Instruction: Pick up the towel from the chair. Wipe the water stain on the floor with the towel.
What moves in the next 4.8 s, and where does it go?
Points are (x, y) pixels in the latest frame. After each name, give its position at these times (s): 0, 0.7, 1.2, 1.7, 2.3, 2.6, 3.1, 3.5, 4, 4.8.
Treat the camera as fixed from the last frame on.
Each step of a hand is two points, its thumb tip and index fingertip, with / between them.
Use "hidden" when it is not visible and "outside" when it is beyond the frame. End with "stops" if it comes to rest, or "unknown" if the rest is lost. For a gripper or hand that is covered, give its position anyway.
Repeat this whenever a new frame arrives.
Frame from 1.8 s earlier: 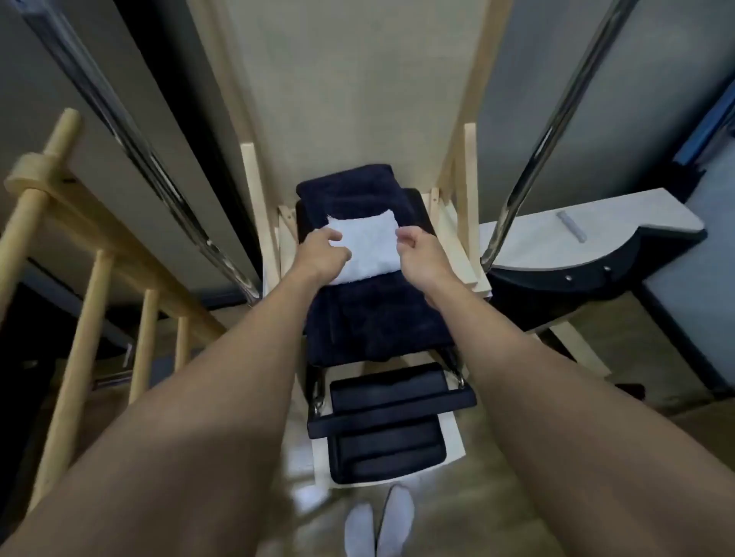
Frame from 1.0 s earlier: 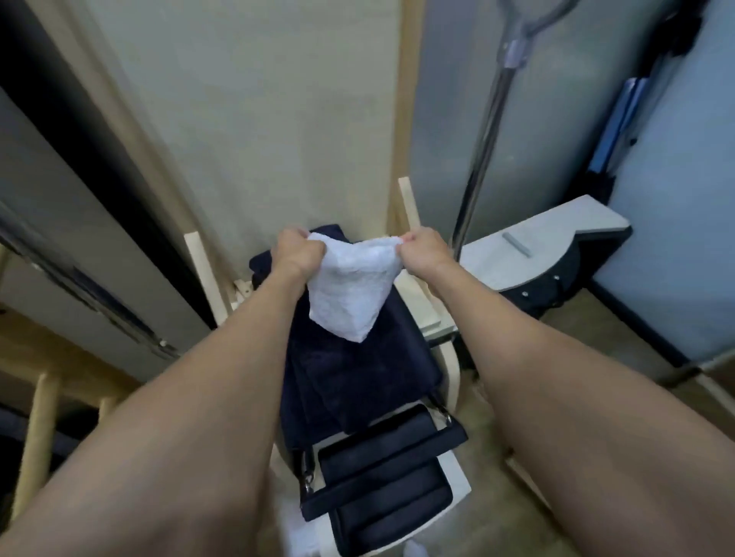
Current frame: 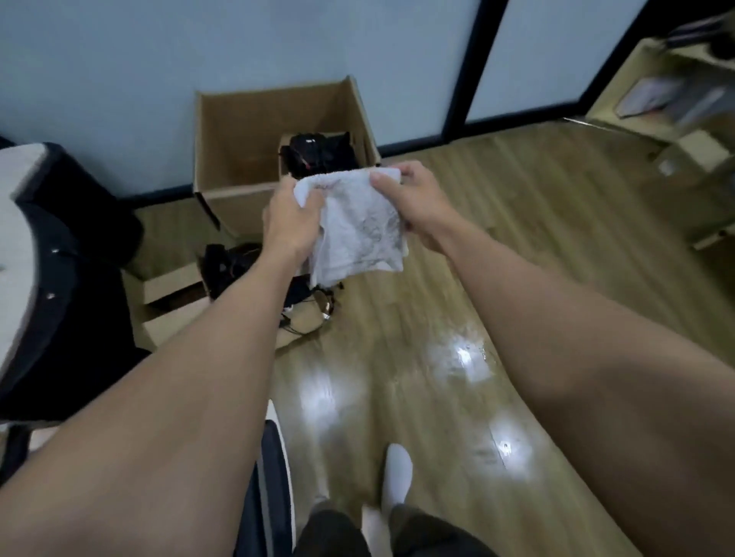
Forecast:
small white towel: (355, 226) (450, 308) (489, 339) (462, 350) (473, 344) (479, 337) (491, 331) (495, 334) (505, 333) (507, 324)
left hand: (315, 186)/(310, 197) (434, 275)/(426, 276) (473, 323)/(473, 311) (462, 355)/(467, 343) (466, 340)/(471, 335) (462, 325)/(464, 317) (472, 327)/(467, 316) (476, 328)/(471, 320) (475, 330)/(473, 320) (497, 334)/(482, 315)
right hand: (369, 180)/(382, 178) (474, 296)/(485, 287) (506, 341)/(516, 329) (472, 348)/(475, 340) (461, 348)/(471, 335) (468, 337)/(478, 328) (485, 331)/(491, 321) (490, 335)/(493, 324) (502, 334)/(504, 323) (502, 330)/(500, 317)

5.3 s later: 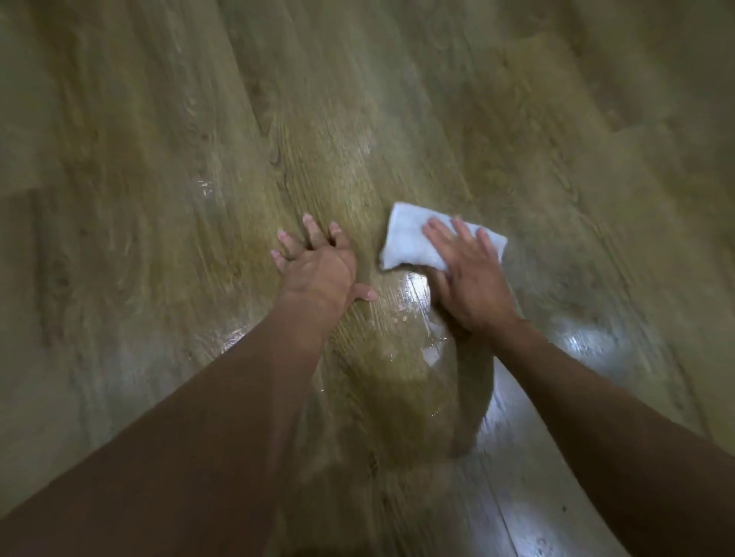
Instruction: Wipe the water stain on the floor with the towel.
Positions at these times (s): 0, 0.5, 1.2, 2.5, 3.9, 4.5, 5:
small white towel: (442, 249) (434, 249) (459, 230) (498, 236) (536, 218) (571, 225) (613, 212)
left hand: (375, 292)/(331, 218) (377, 288)/(331, 218) (373, 264)/(334, 221) (457, 300)/(434, 263) (496, 256)/(458, 227) (490, 255)/(454, 228) (565, 244)/(539, 212)
right hand: (432, 263)/(429, 226) (420, 269)/(423, 234) (419, 216)/(435, 180) (477, 240)/(463, 203) (513, 232)/(502, 194) (557, 239)/(545, 205) (602, 228)/(586, 197)

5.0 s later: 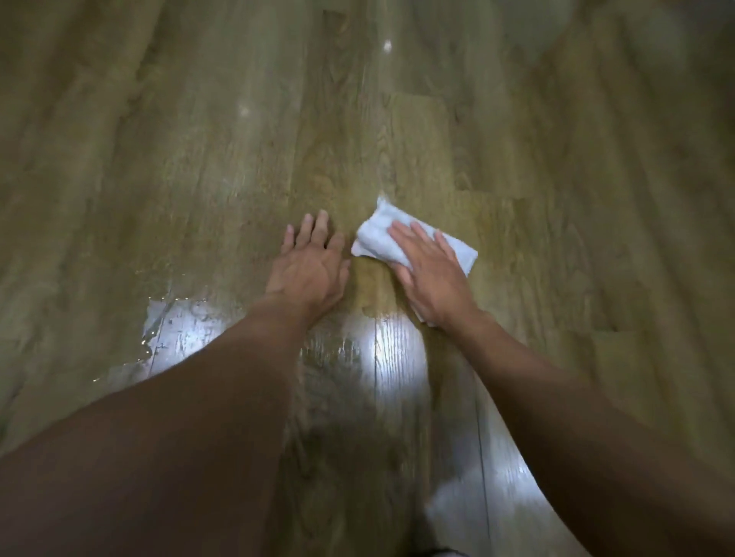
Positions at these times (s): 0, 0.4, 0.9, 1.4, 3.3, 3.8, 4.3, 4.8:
small white towel: (412, 249) (441, 237) (465, 240) (494, 240) (635, 256) (680, 286) (701, 311) (723, 345)
left hand: (347, 257)/(341, 223) (397, 259)/(385, 241) (413, 285)/(388, 238) (449, 277)/(450, 241) (511, 275)/(504, 239) (512, 272)/(514, 224) (522, 289)/(582, 251) (553, 339)/(579, 250)
right hand: (396, 260)/(393, 228) (419, 240)/(423, 207) (442, 243)/(444, 211) (475, 246)/(477, 211) (619, 247)/(630, 226) (666, 275)/(679, 254) (688, 299)/(705, 279) (706, 327)/(728, 314)

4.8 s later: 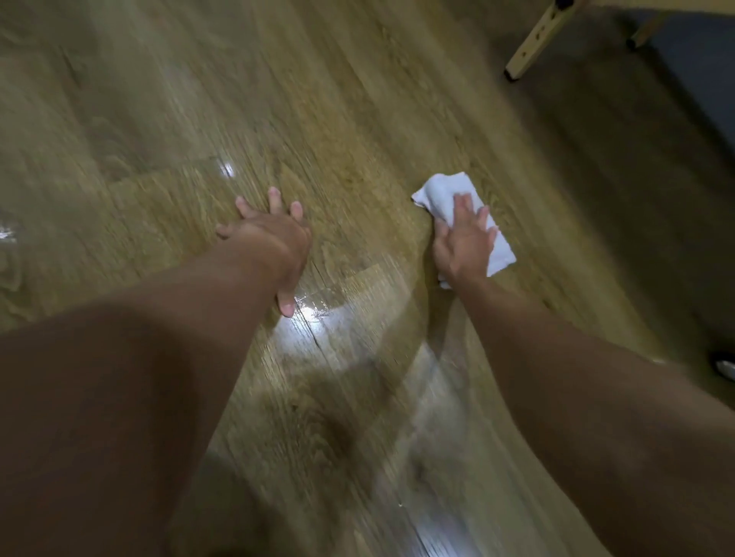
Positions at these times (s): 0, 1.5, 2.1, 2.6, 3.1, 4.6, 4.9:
small white towel: (464, 227) (403, 337) (334, 316) (237, 390) (182, 433) outside outside
left hand: (293, 314)/(294, 196) (282, 307)/(258, 249) (185, 322)/(185, 288) (73, 373)/(79, 324) (45, 398)/(53, 346) outside outside
right hand: (444, 218)/(461, 195) (391, 333)/(382, 290) (317, 316)/(306, 273) (231, 412)/(196, 367) (170, 454)/(133, 414) outside outside

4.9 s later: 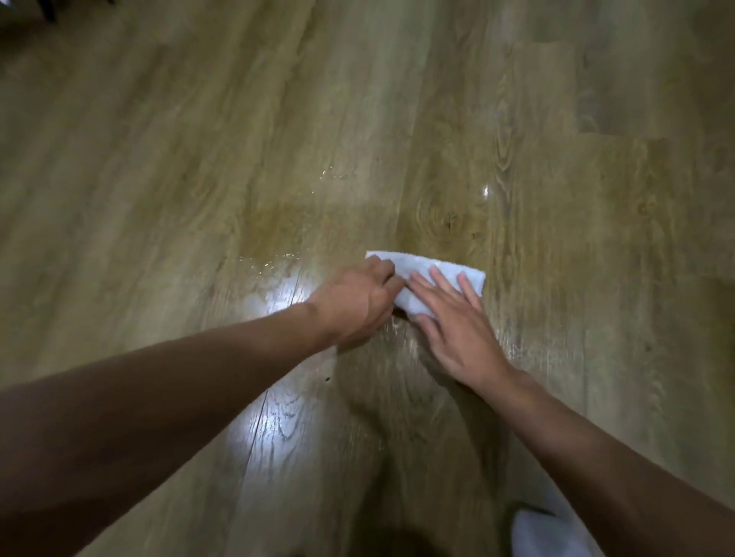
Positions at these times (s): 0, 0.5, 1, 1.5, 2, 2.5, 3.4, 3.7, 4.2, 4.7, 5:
small white towel: (423, 286) (366, 264) (349, 257) (330, 239) (314, 219) (331, 238) (193, 283) (195, 256) (156, 240) (159, 230) (164, 251)
left hand: (394, 299)/(394, 279) (348, 289)/(348, 260) (320, 275)/(328, 234) (324, 261)/(319, 236) (294, 242)/(288, 211) (312, 237)/(320, 213) (174, 298)/(167, 281) (179, 273)/(175, 257) (132, 258)/(131, 255) (139, 246)/(147, 228) (159, 268)/(170, 235)
right hand: (417, 308)/(407, 277) (351, 295)/(351, 256) (342, 286)/(334, 245) (336, 259)/(315, 223) (315, 238)/(302, 208) (314, 243)/(319, 219) (204, 293)/(180, 272) (207, 269)/(183, 245) (159, 260)/(140, 232) (165, 248)/(145, 221) (176, 268)/(164, 244)

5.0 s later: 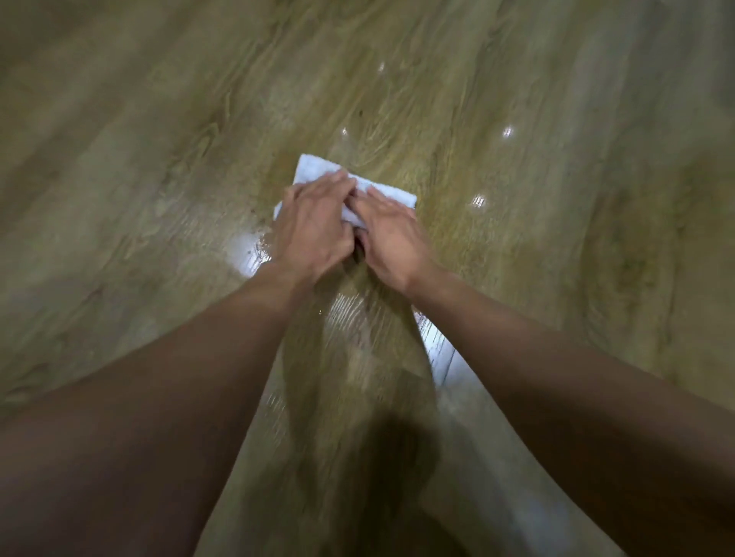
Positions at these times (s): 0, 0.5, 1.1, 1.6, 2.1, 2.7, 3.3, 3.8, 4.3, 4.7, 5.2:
small white towel: (347, 201) (340, 147) (254, 172) (292, 237) (339, 280) (392, 270) (435, 235) (481, 262) (506, 302) (489, 315) (554, 337)
left hand: (341, 221)/(353, 183) (313, 153)/(317, 151) (226, 196)/(224, 168) (272, 260)/(263, 240) (332, 299)/(336, 263) (382, 293)/(377, 271) (426, 250)/(418, 237) (446, 258)/(448, 246) (483, 291)/(495, 269) (477, 324)/(481, 298) (554, 347)/(555, 316)
right hand: (359, 226)/(344, 191) (334, 171)/(327, 136) (258, 193)/(251, 153) (306, 253)/(288, 224) (368, 300)/(339, 266) (411, 286)/(397, 257) (446, 253)/(429, 227) (486, 280)/(481, 249) (517, 335)/(517, 295) (497, 344)/(493, 313) (559, 362)/(567, 319)

